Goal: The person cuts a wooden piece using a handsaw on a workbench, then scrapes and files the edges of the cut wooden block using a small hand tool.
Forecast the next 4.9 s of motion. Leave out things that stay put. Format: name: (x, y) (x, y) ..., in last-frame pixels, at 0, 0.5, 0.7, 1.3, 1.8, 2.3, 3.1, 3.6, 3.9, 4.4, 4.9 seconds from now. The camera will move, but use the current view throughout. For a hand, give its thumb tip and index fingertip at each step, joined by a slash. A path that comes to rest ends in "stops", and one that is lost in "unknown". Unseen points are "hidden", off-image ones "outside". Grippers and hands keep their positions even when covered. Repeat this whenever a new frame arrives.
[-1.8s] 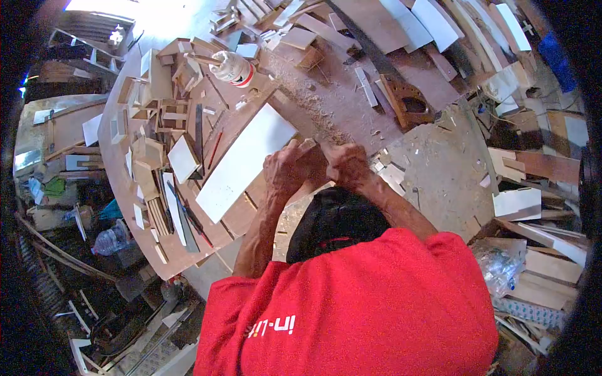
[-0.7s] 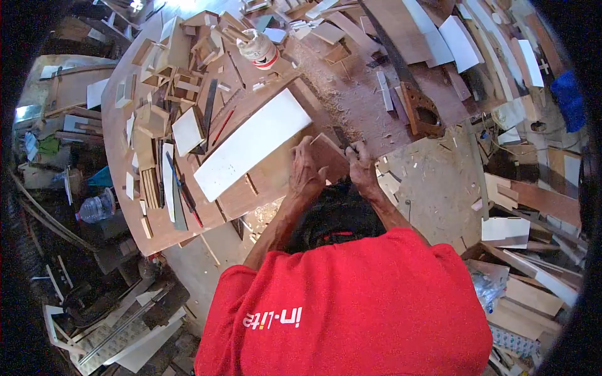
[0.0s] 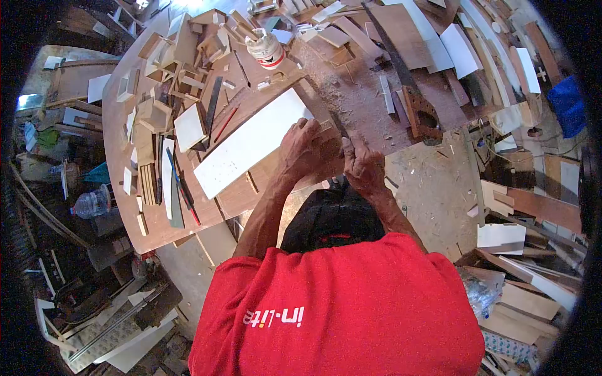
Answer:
small wooden block: (325, 150) (324, 150) (325, 153) (328, 152) (327, 154) (328, 151) (324, 130) (325, 125) (323, 122) (327, 135) (326, 142)
flat metal blade tool: (339, 125) (337, 130) (338, 131) (332, 132) (331, 133) (330, 132) (360, 106) stops
left hand: (324, 140)/(315, 133) (325, 141)/(315, 136) (327, 142)/(317, 137) (325, 142)/(323, 133) (326, 145)/(323, 133) (326, 143)/(320, 134) (319, 125)/(315, 115) (317, 120)/(311, 107) (315, 115)/(312, 106) (335, 152)/(316, 105) (338, 157)/(317, 119)
right hand: (344, 141)/(348, 134) (341, 145)/(346, 139) (344, 147)/(349, 145) (343, 153)/(346, 151) (339, 155)/(340, 147) (342, 153)/(345, 147) (351, 115)/(351, 112) (347, 122)/(338, 121) (348, 121)/(337, 120) (345, 142)/(342, 134) (344, 149)/(340, 135)

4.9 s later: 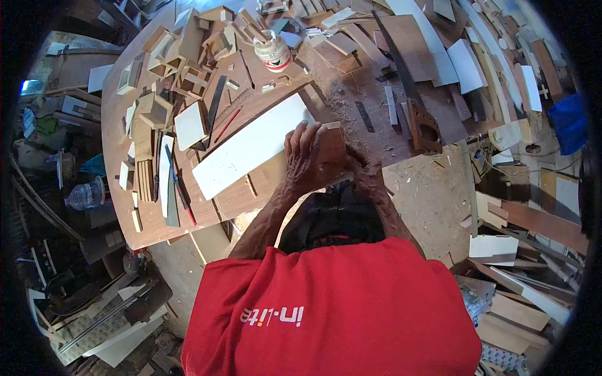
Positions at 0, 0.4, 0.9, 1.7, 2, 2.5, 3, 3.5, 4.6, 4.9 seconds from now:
small wooden block: (329, 150) (331, 148) (337, 154) (336, 151) (341, 152) (339, 145) (339, 143) (337, 138) stops
handsaw with wooden handle: (411, 90) (411, 90) (411, 89) (415, 141) (390, 174) (384, 196) (380, 196) (378, 191) (379, 190) (376, 180)
left hand: (341, 167)/(323, 128) (341, 171)/(319, 124) (342, 172)/(327, 130) (345, 173)/(330, 134) (345, 173)/(337, 132) (342, 165)/(335, 128) (344, 160)/(336, 126) (339, 158)/(337, 121) (332, 151)/(329, 140) (334, 149)/(329, 140)
right hand: (346, 158)/(343, 145) (351, 154)/(349, 143) (412, 148)/(418, 127) (435, 205)/(438, 192) (415, 238)/(420, 224) (412, 260)/(417, 245) (403, 257)/(411, 239) (400, 253)/(409, 232) (401, 248)/(407, 228) (398, 239)/(403, 221)

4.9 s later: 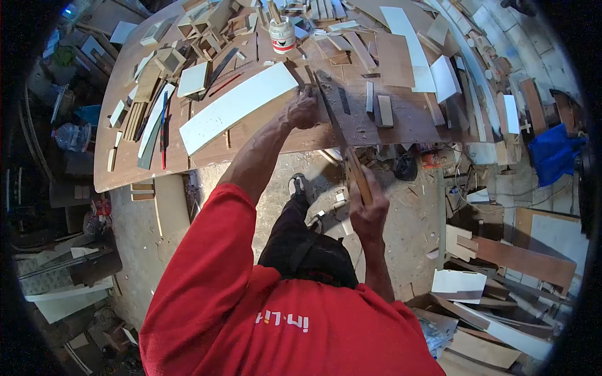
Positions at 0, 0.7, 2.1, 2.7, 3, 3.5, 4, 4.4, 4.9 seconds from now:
handsaw with wooden handle: (343, 145) (340, 144) (345, 147) (345, 150) (346, 155) (350, 160) (348, 148) (348, 153) (343, 147)
left hand: (311, 117)/(308, 109) (310, 115)/(308, 109) (317, 123)/(321, 92) (317, 116)/(319, 97) (319, 120)/(323, 91) (318, 121)/(325, 100) stops
right hand: (357, 183)/(363, 166) (353, 180)/(359, 164) (354, 187)/(365, 169) (353, 191)/(361, 175) (357, 197)/(362, 181) (360, 198)/(364, 182) (359, 187)/(362, 172) (356, 188)/(360, 172) (353, 187)/(357, 172)

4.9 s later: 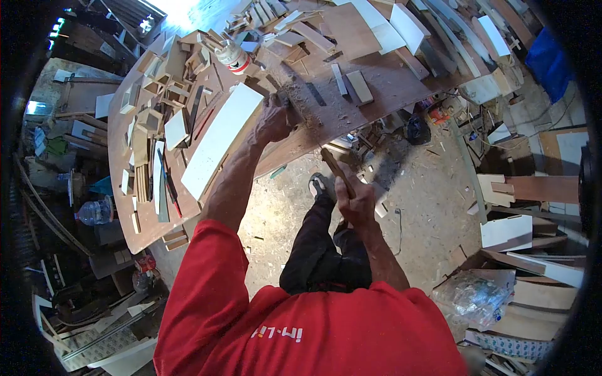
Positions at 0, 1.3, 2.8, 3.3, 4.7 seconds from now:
handsaw with wooden handle: (319, 146) (323, 144) (319, 160) (319, 155) (309, 138)
left hand: (293, 126)/(292, 106) (291, 126)/(287, 102) (286, 122)/(283, 117) (284, 121)/(282, 120) (286, 127)/(279, 124)
right hand: (343, 183)/(343, 166) (344, 181)/(345, 166) (345, 196)/(343, 181) (343, 188)/(342, 172) (331, 167)/(331, 150)

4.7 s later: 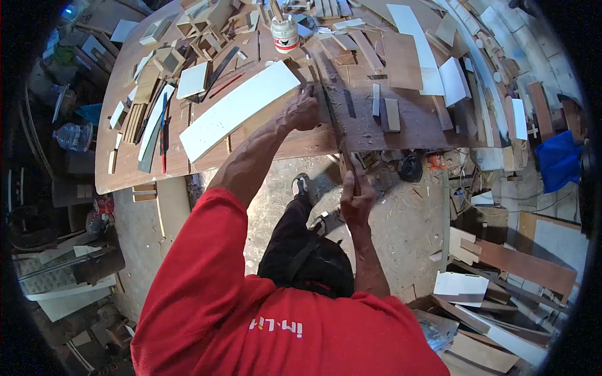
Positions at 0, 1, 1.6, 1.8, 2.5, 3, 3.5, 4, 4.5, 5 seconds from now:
handsaw with wooden handle: (341, 145) (346, 172) (336, 142) (336, 142) (339, 148) (336, 135) (336, 136) (335, 134) (336, 138) (337, 145)
left hand: (314, 123)/(308, 117) (316, 123)/(313, 112) (301, 133)/(299, 102) (307, 117)/(301, 89) (314, 106)/(310, 84) stops
right hand: (352, 180)/(357, 164) (356, 208)/(358, 195) (346, 176)/(347, 167) (345, 176)/(346, 167) (352, 191)/(355, 175) (347, 176)/(349, 163) (346, 175)/(349, 161) (345, 173)/(348, 160) (346, 177)/(349, 163) (344, 179)/(347, 170)

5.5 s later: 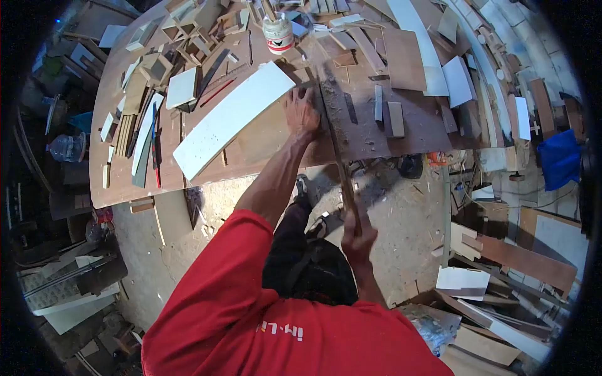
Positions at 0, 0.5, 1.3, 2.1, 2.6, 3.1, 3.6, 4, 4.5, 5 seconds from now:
handsaw with wooden handle: (341, 171) (344, 151) (339, 151) (338, 161) (337, 149) (340, 161) (344, 186) (343, 181) (342, 181) (337, 151)
right hand: (353, 215)/(358, 198) (344, 199)/(358, 174) (344, 196)/(349, 178) (348, 209)/(350, 199) (344, 195)/(347, 183) (344, 201)/(344, 197) (347, 225)/(352, 210) (346, 221)/(353, 205) (347, 222)/(351, 208) (344, 196)/(348, 182)

